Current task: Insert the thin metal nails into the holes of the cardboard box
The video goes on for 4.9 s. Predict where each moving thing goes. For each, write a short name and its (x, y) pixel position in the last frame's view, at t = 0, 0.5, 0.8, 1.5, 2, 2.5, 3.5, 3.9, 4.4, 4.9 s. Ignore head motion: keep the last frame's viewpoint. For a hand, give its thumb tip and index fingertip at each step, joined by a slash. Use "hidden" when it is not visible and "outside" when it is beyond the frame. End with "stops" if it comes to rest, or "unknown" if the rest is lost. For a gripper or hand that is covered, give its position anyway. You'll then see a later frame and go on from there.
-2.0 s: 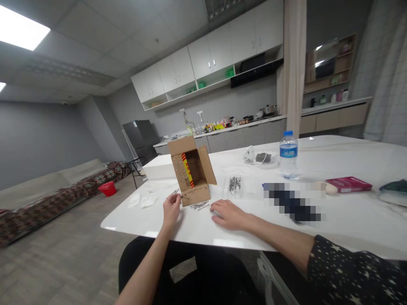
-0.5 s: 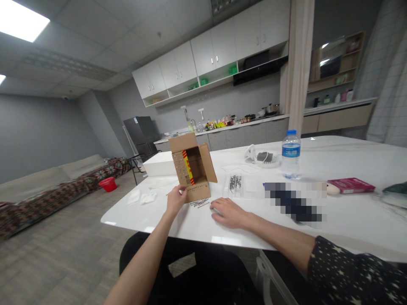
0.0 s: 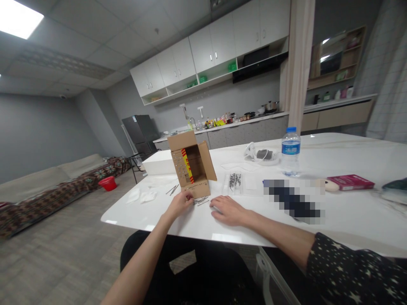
thin metal nail: hidden (192, 201) (190, 201) (184, 186) (181, 186) (185, 183) hidden hidden hidden hidden
thin metal nail: hidden hidden hidden hidden hidden hidden (193, 201) (190, 202) (190, 202) (184, 189)
left hand: (191, 200)/(193, 201) (189, 203)/(191, 205) (188, 202)/(189, 204) (182, 187)/(184, 186) (180, 187)/(182, 186) (184, 186)/(186, 185) (188, 203)/(191, 204) (185, 202)/(186, 204) (186, 204)/(187, 207) (181, 191)/(183, 191)

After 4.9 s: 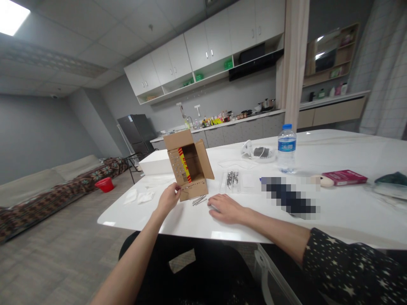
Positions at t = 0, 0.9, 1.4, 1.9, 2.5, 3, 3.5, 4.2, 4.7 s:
thin metal nail: hidden hidden hidden hidden (192, 198) (190, 189) (189, 186) (190, 182) (189, 182)
left hand: (179, 190)/(180, 191) (180, 183)/(182, 182) (186, 186)/(187, 186) (193, 197)/(194, 198) (191, 200)/(191, 202) (188, 191)/(190, 190) (186, 187)/(188, 187) stops

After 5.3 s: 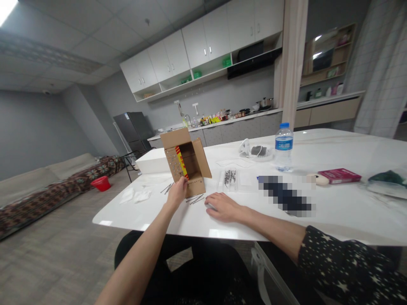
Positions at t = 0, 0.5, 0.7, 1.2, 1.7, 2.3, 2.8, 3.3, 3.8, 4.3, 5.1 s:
thin metal nail: hidden hidden hidden hidden hidden (196, 198) (193, 197) (186, 186) (181, 182) (182, 182) (187, 184)
left hand: (186, 182)/(187, 182) (184, 185)/(187, 182) (184, 185)/(185, 182) (184, 184)/(185, 184) (188, 190)/(189, 189) (195, 197)/(191, 200) (192, 195)/(193, 198) (183, 186)/(185, 186) (183, 186)/(183, 185) (180, 184)/(182, 184) (186, 186)/(187, 186)

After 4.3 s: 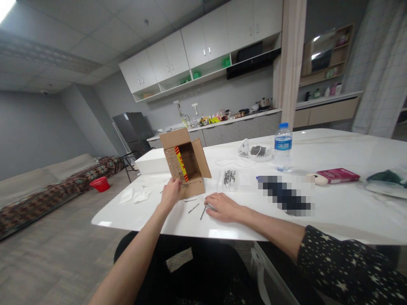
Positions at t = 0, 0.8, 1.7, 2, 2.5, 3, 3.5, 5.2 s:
thin metal nail: (191, 200) (191, 200) (192, 199) (189, 196) (186, 185) (184, 182) (185, 180) (188, 187)
left hand: (179, 184)/(182, 184) (185, 186)/(186, 186) (185, 202)/(188, 202) (185, 199)/(187, 201) (181, 185)/(183, 186) (181, 184)/(183, 185) (186, 183)/(186, 182) (187, 190)/(187, 192)

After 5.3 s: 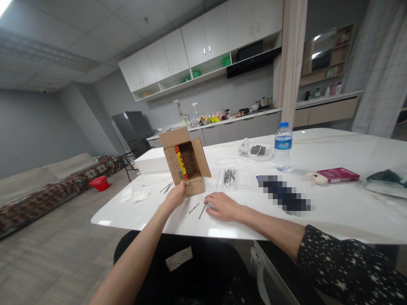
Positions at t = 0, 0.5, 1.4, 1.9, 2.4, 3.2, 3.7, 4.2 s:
thin metal nail: (194, 208) (194, 208) (194, 208) (194, 208) (193, 203) (185, 177) (188, 177) (189, 178)
left hand: (186, 188)/(187, 189) (184, 181)/(184, 182) (189, 181)/(191, 181) (192, 197)/(191, 198) (188, 200)/(189, 203) (185, 179)/(186, 181) (187, 180)/(189, 181) (189, 183)/(190, 177)

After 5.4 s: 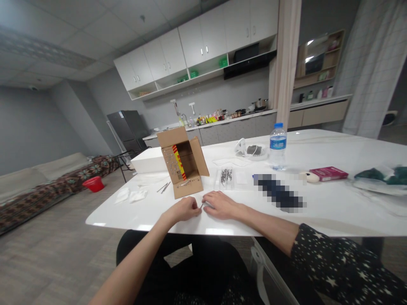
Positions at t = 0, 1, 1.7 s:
thin metal nail: (200, 208) (189, 178) (193, 175)
left hand: (198, 211)/(195, 214) (186, 178)/(188, 180) (189, 178)/(191, 180)

